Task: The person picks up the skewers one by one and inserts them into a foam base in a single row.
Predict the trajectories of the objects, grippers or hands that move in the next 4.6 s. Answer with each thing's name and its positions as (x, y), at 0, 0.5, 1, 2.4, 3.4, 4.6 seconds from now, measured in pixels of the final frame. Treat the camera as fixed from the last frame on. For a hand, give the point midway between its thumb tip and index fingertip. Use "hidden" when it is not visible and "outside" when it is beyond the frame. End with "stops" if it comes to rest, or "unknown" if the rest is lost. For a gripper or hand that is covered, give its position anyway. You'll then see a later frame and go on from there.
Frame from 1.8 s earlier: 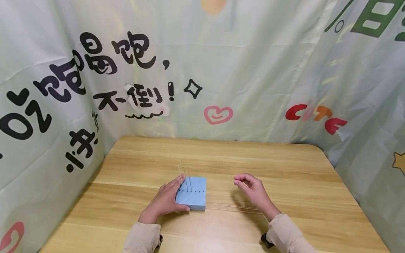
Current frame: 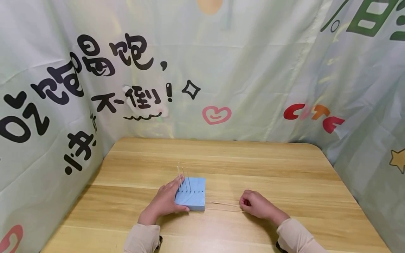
thin wooden skewer: (233, 205) (233, 197) (236, 176) (195, 167) (195, 175) (194, 179)
right hand: (245, 207) (244, 199) (240, 180) (198, 173) (198, 180) (219, 180)

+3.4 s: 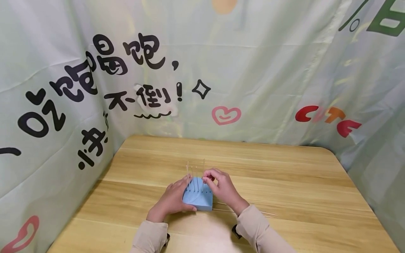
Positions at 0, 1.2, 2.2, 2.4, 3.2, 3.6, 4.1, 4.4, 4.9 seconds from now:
thin wooden skewer: (243, 209) (243, 209) (243, 209) (243, 209) (242, 207) (242, 208) (246, 187) (245, 177) (237, 169)
right hand: (206, 180) (227, 181) (252, 196) (251, 201) (247, 210) (248, 210) (252, 193) (252, 184) (240, 175)

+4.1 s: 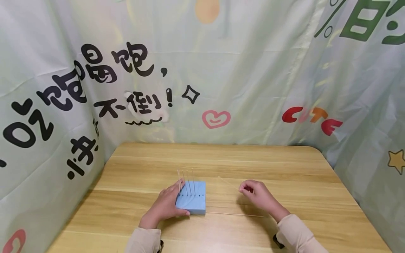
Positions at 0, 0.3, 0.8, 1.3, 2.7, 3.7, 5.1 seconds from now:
thin wooden skewer: (237, 188) (235, 178) (227, 170) (208, 167) (198, 181) stops
right hand: (243, 193) (243, 185) (230, 176) (212, 174) (201, 187) (218, 185) (240, 206)

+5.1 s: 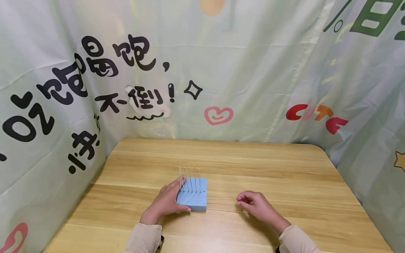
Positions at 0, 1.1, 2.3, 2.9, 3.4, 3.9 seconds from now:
thin wooden skewer: (235, 212) (236, 211) (236, 178) (213, 170) (206, 172) (207, 172)
right hand: (241, 204) (240, 212) (238, 180) (215, 176) (209, 177) (210, 177)

